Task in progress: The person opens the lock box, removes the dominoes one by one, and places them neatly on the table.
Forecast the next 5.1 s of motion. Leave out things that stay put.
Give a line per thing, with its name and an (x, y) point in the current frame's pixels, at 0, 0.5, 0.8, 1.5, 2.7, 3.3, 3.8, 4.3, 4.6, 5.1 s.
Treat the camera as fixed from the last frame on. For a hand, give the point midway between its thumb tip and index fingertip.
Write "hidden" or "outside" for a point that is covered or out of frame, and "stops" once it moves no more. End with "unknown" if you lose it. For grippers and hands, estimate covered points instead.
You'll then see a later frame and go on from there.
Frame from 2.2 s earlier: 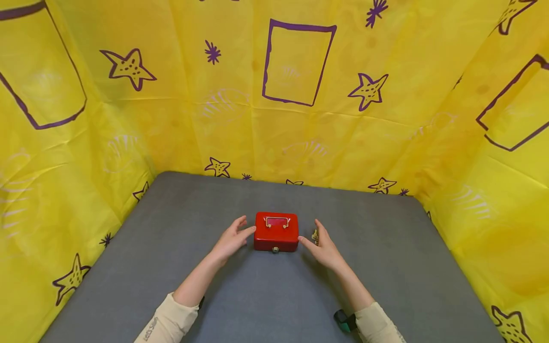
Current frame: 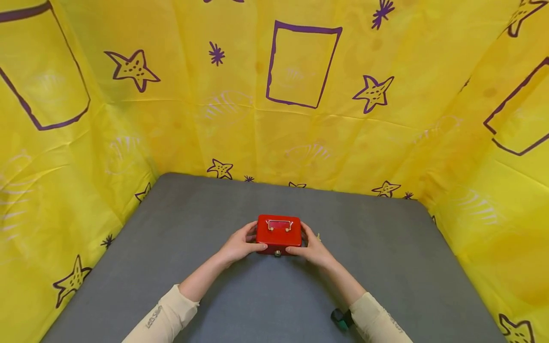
left hand: (259, 234) (260, 234) (260, 234) (260, 231) (259, 225) stops
right hand: (290, 236) (289, 235) (290, 235) (292, 234) (294, 228) (295, 227) (295, 227) (295, 228) (299, 233) (317, 242)

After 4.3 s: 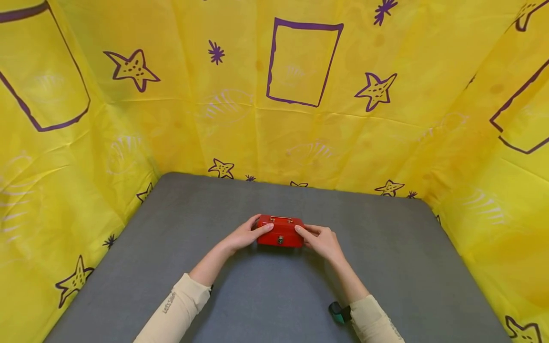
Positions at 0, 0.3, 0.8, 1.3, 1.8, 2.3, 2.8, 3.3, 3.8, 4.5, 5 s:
small keys on a ring: hidden hidden (321, 243) (321, 243) (320, 241) (320, 240) (322, 244) (320, 248) (316, 241) (302, 243) (291, 245)
right hand: (297, 228) (300, 233) (319, 242) (325, 245) (320, 244) (320, 245) (321, 245) (319, 244) (315, 242) (302, 246) (290, 249)

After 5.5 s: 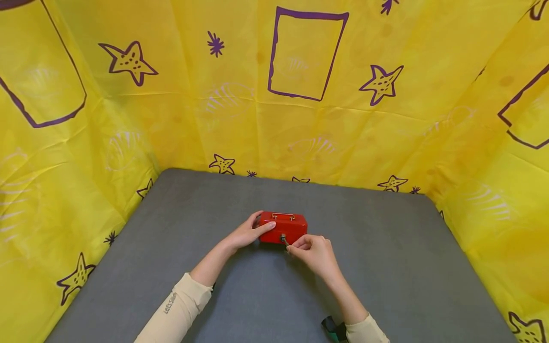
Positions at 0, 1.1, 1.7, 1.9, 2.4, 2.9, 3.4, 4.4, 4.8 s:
right hand: (287, 251) (281, 249) (281, 244) (281, 243) (280, 243) (280, 243) (279, 242) (280, 249) (280, 249)

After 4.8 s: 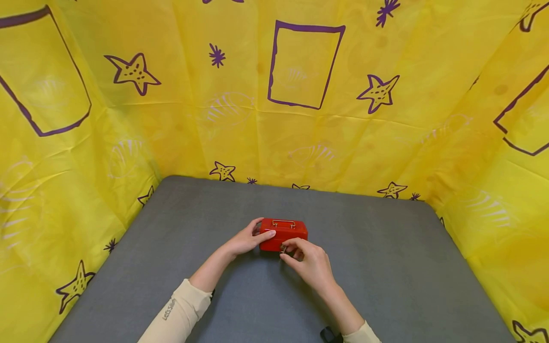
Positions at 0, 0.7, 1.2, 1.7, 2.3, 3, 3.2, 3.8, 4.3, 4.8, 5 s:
small keys on a ring: (283, 252) (283, 250) (282, 250) (282, 252) (282, 251) (282, 254) (282, 257) (281, 268) (280, 273) stops
left hand: (265, 227) (265, 227) (265, 227) (265, 228) (265, 227) (265, 230) (264, 232) (264, 239) (265, 245) stops
right hand: (279, 255) (280, 255) (281, 254) (295, 241) (297, 230) (295, 234) (295, 236) (294, 243) stops

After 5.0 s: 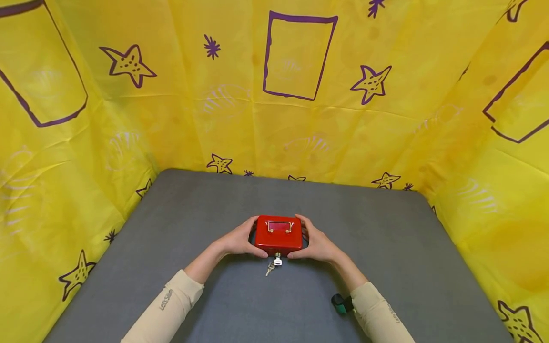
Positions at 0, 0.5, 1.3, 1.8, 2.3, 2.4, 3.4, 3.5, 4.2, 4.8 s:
right hand: (289, 235) (288, 237) (290, 231) (291, 225) (291, 218) (291, 217) (291, 204) (291, 203) (293, 199) (296, 201)

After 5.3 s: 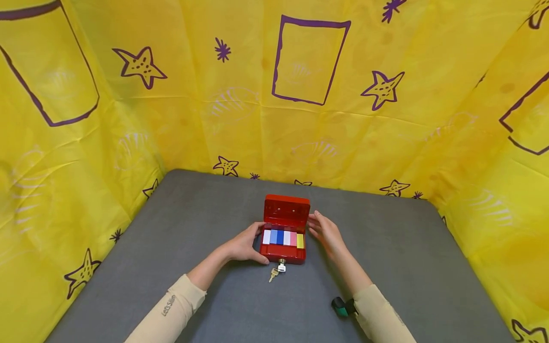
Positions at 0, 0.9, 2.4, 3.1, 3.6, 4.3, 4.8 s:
right hand: (309, 215) (276, 243) (263, 251) stops

